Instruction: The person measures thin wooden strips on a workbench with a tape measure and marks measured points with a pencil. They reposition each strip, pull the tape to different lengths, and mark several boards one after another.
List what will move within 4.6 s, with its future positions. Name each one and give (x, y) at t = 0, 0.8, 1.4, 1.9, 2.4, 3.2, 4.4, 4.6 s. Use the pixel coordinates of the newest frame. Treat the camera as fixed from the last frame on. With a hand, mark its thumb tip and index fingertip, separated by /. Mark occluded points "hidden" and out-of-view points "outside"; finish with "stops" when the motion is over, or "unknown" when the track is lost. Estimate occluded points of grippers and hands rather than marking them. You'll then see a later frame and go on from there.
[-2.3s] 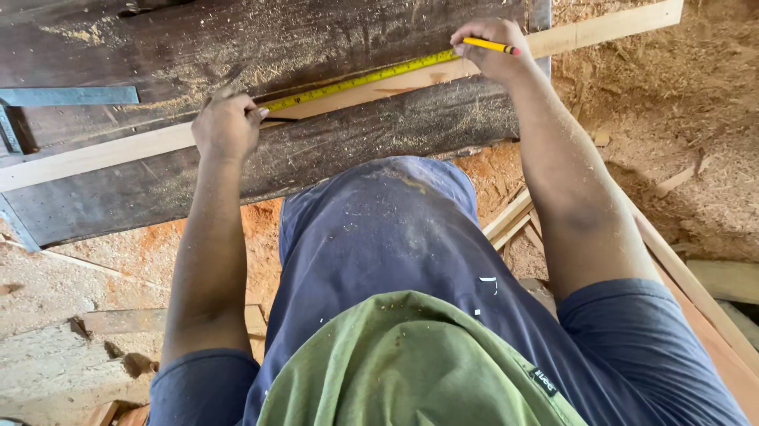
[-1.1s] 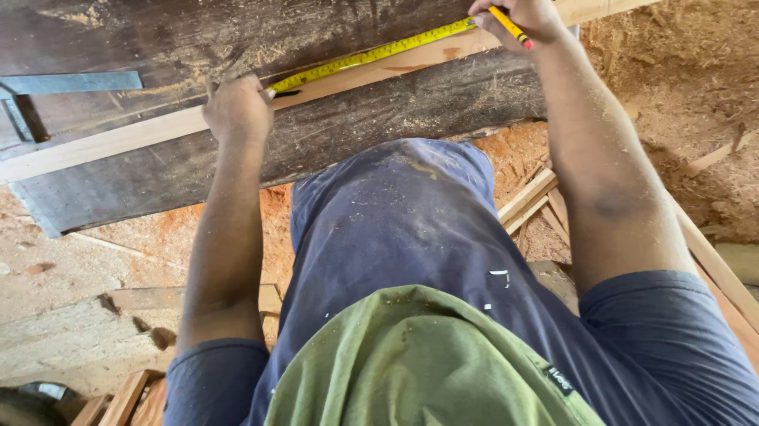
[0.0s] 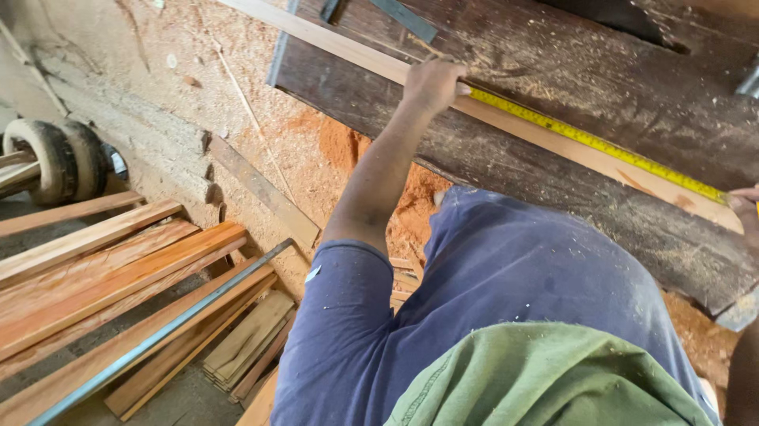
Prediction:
yellow tape measure: (575, 135) (570, 143) (558, 136) (559, 142) (564, 150) (565, 151) (505, 150) (525, 146)
yellow pencil: hidden outside (731, 218) (654, 209) (653, 221) (675, 208) (695, 255) (670, 250)
long thin pale wooden strip: (498, 121) (498, 121) (498, 121) (498, 121) (498, 121) (498, 121) (523, 171) (521, 168)
left hand: (478, 86)/(467, 83) (471, 100)/(458, 98) (469, 99)/(464, 89) (473, 109)/(471, 98) (470, 104)/(473, 88) (471, 111)/(471, 93) (406, 103)/(398, 103) (416, 101)/(408, 101)
right hand: (693, 204)/(688, 203) (723, 203)/(724, 197) (703, 173)/(691, 168) (611, 172)/(616, 173) (614, 186)/(620, 189) (628, 181)/(630, 187) (707, 222)/(702, 224) (667, 215)/(673, 210)

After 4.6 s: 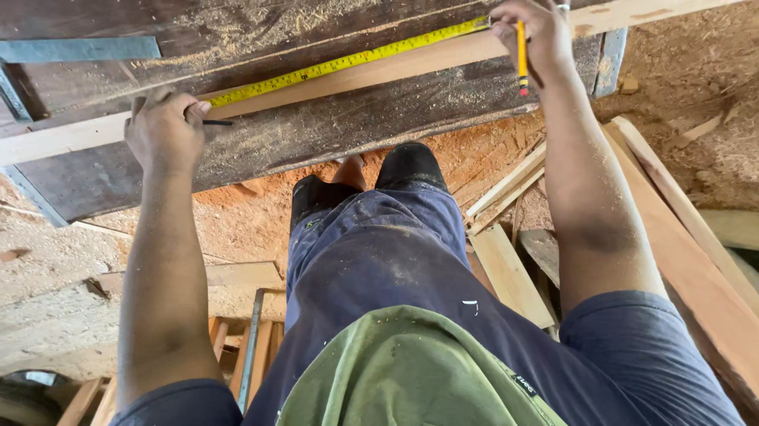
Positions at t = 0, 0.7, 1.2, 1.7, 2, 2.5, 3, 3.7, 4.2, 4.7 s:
yellow tape measure: (338, 65) (341, 64) (344, 60) (344, 61) (344, 61) (339, 64) (336, 64) (296, 70) (293, 79) (289, 77)
yellow pencil: (522, 54) (511, 41) (524, 42) (449, 53) (458, 59) (439, 66) (440, 64) (467, 78) (517, 72) (520, 72)
long thin pale wooden strip: (362, 76) (335, 82) (311, 86) (291, 92) (291, 92) (291, 92) (291, 92) (298, 88) (311, 94) (308, 94)
left hand: (204, 108)/(198, 114) (212, 99)/(198, 100) (214, 97)/(205, 84) unknown
right hand: (497, 25)/(498, 16) (497, 21)/(508, 25) (506, 12)/(518, 18) (408, 46)/(412, 49) (417, 57)/(418, 53) (402, 59)/(406, 61) (401, 56)/(406, 59) (456, 30)/(462, 39) (512, 39)/(513, 38) (515, 46)/(514, 28)

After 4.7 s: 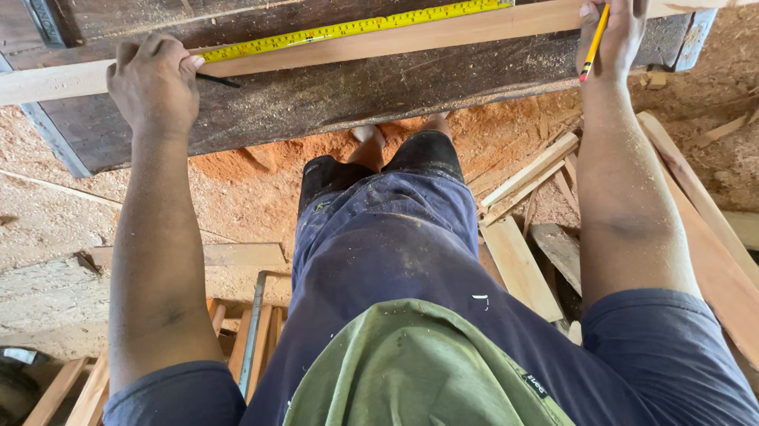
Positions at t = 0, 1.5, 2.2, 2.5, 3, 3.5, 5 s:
yellow tape measure: (344, 30) (351, 31) (342, 34) (338, 35) (337, 36) (313, 22) (314, 64)
yellow pencil: (595, 41) (535, 35) (443, 61) (438, 60) (433, 60) (500, 24) (557, 58)
long thin pale wooden strip: (374, 44) (346, 47) (317, 51) (317, 51) (317, 51) (317, 51) (353, 63)
left hand: (198, 60)/(186, 69) (198, 57)/(195, 23) unknown
right hand: (595, 11)/outside outside (400, 48)/(406, 44) (397, 47)/(406, 46) (395, 44)/(404, 45) outside (563, 11)/(554, 8)

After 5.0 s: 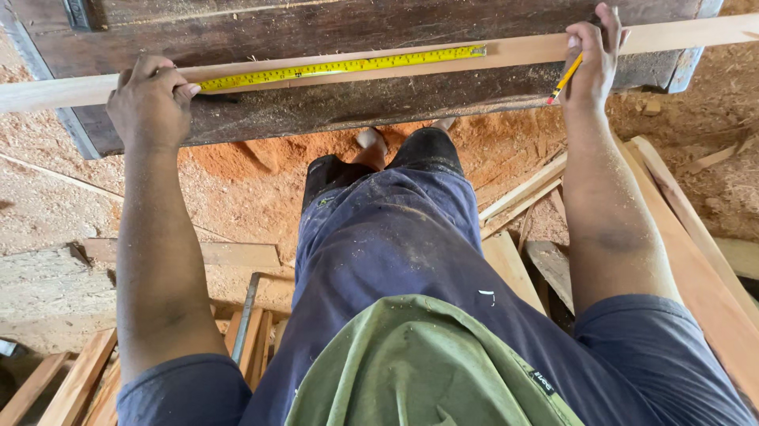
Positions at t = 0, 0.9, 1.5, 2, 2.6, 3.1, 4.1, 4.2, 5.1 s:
yellow tape measure: (332, 67) (337, 62) (333, 65) (331, 61) (340, 53) (332, 24) outside outside outside
yellow pencil: (567, 76) (439, 82) (414, 85) (400, 79) (255, 163) hidden hidden hidden (604, 14)
long thin pale wooden strip: (374, 67) (303, 76) (275, 77) (275, 77) (275, 77) (343, 71) hidden hidden (429, 36)
left hand: (193, 89)/(184, 95) (204, 78)/(193, 80) (205, 79)/(194, 82) (208, 75)/(197, 73) (193, 70)/(197, 55) (200, 68)/(202, 61) (335, 107)/(328, 110) (338, 103)/(331, 105) (320, 54)/(310, 52)
right hand: (574, 32)/(566, 29) (403, 75)/(403, 72) (382, 79)/(387, 74) (365, 84)/(367, 80) (226, 164)/(228, 189) unknown

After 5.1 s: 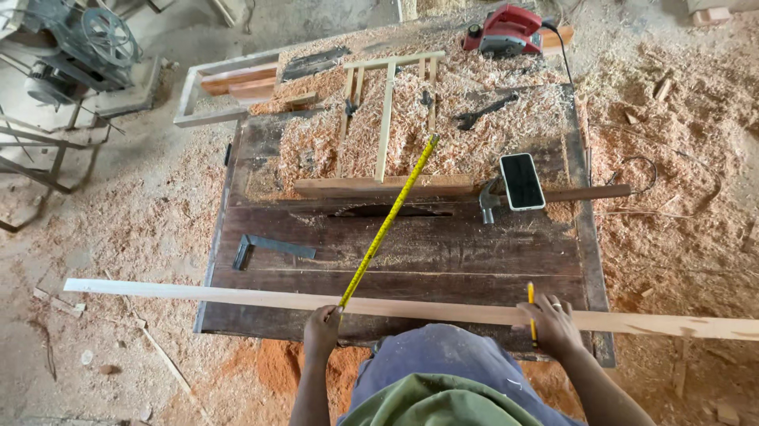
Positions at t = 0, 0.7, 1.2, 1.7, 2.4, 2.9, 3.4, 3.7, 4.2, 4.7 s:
yellow tape measure: (387, 222) (387, 212) (417, 222) (409, 260) (424, 268) (422, 268) (424, 265) (422, 265) (421, 267) (417, 268)
yellow pencil: (533, 312) (551, 302) (486, 301) (540, 303) (535, 189) (530, 188) (538, 218) (546, 234) (569, 274) (554, 251)
long thin pale wooden strip: (409, 309) (379, 297) (349, 297) (413, 297) stops
smartphone in a white case: (522, 181) (522, 181) (522, 181) (522, 181) (519, 176) (519, 175) (524, 201) (524, 216) stops
left hand: (339, 309)/(336, 307) (343, 300)/(340, 300) (358, 295)/(355, 293) (368, 306)/(364, 305) (381, 306)/(376, 305) (381, 303)/(376, 302) (381, 301)/(377, 301) (378, 302)/(376, 302) (379, 309)/(374, 306) (378, 311)/(372, 312)
right hand: (513, 327)/(518, 304) (529, 314)/(531, 290) (475, 308)/(477, 290) (521, 294)/(533, 287) (507, 200)/(538, 177) (505, 200)/(534, 179) (508, 224)/(544, 206) (519, 233)/(550, 218) (559, 267)/(556, 260) (545, 245)/(543, 241)

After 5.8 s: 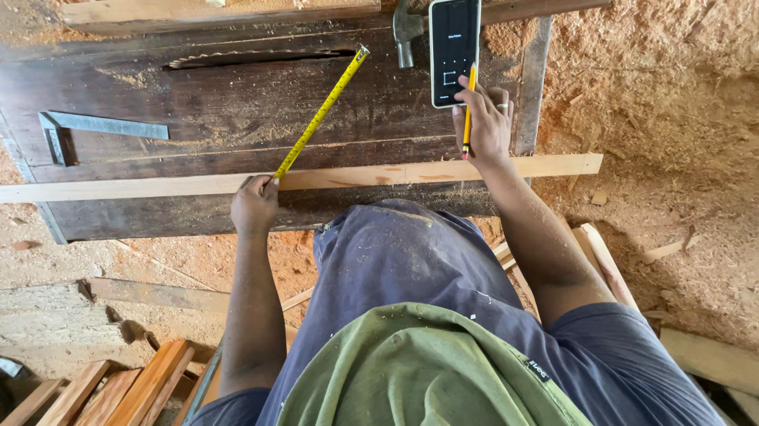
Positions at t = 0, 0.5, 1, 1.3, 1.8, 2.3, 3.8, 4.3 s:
yellow pencil: (470, 110) (494, 133) (492, 130) (491, 132) (498, 82) (485, 80) (490, 82) (487, 88)
right hand: (460, 107)/(461, 99) (476, 136)/(492, 117) (473, 136)/(486, 117) (475, 135)/(487, 117) (482, 68)/(482, 67) (468, 72)/(475, 54) (485, 55)/(478, 51) (478, 60)/(474, 57)

